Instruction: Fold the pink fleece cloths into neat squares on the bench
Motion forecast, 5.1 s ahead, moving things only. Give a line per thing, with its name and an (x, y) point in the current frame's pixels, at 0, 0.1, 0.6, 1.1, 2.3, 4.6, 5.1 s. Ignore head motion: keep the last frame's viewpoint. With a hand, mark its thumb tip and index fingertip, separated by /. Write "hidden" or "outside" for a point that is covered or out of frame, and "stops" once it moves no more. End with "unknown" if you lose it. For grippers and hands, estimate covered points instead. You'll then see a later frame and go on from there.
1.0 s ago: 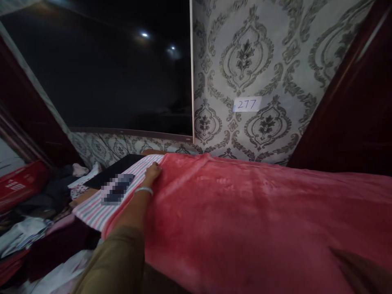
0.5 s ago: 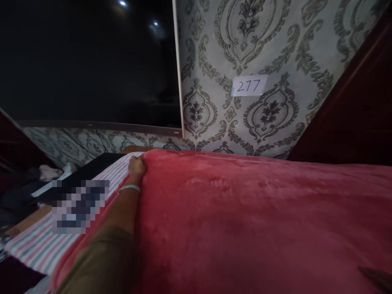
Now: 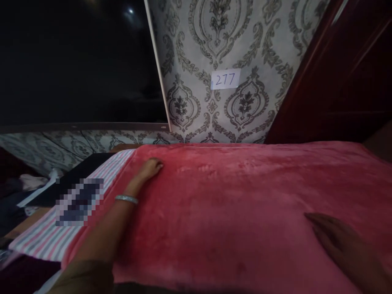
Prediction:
pink fleece cloth: (260, 204) (260, 204) (260, 204) (249, 205) (258, 204) (261, 198) (263, 200)
left hand: (162, 165)/(163, 165) (175, 173)/(178, 172) (192, 182)/(193, 182) (187, 173)/(189, 176) (183, 170)/(182, 171) (165, 188)/(169, 180) (158, 176)/(160, 177)

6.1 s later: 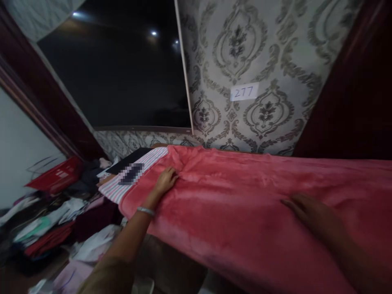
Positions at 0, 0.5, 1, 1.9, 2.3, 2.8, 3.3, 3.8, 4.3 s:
pink fleece cloth: (279, 208) (281, 209) (275, 214) (289, 229) (282, 244) (294, 220) (269, 244) (279, 248) (265, 233)
left hand: (176, 176)/(176, 176) (177, 176)/(180, 178) (175, 172)/(176, 171) (158, 176)/(163, 173) (138, 158)/(141, 155) (138, 108)/(138, 112) (208, 166)/(212, 158) (238, 199)/(238, 202) (205, 171)/(206, 170)
right hand: (285, 200)/(285, 203) (285, 203)/(286, 203) (288, 209)/(291, 208) (318, 217)/(316, 218) outside outside (288, 190)/(286, 195) (296, 215)/(285, 211) outside

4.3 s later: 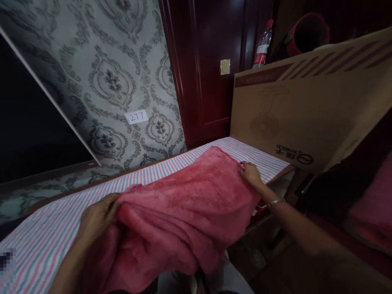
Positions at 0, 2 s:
pink fleece cloth: (181, 212) (183, 202)
left hand: (119, 199)/(123, 198) (126, 176)/(126, 170)
right hand: (241, 169)/(240, 164) (241, 149)/(241, 145)

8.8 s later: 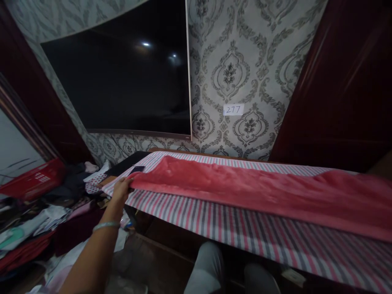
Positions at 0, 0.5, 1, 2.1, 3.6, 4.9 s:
pink fleece cloth: (251, 188) (252, 201) (245, 199) (239, 199) (236, 195) (236, 199)
left hand: (134, 182)/(131, 182) (139, 193)/(133, 196) (148, 185)/(142, 184) unknown

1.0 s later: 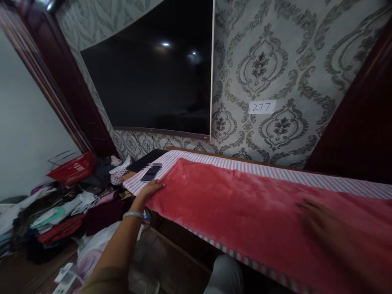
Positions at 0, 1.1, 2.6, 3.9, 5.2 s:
pink fleece cloth: (276, 214) (265, 211) (263, 206) (261, 210) (260, 199)
right hand: (298, 207)/(288, 204) (244, 175)/(243, 176) (245, 170)/(247, 175) (247, 175)/(246, 177) (248, 167)/(251, 170)

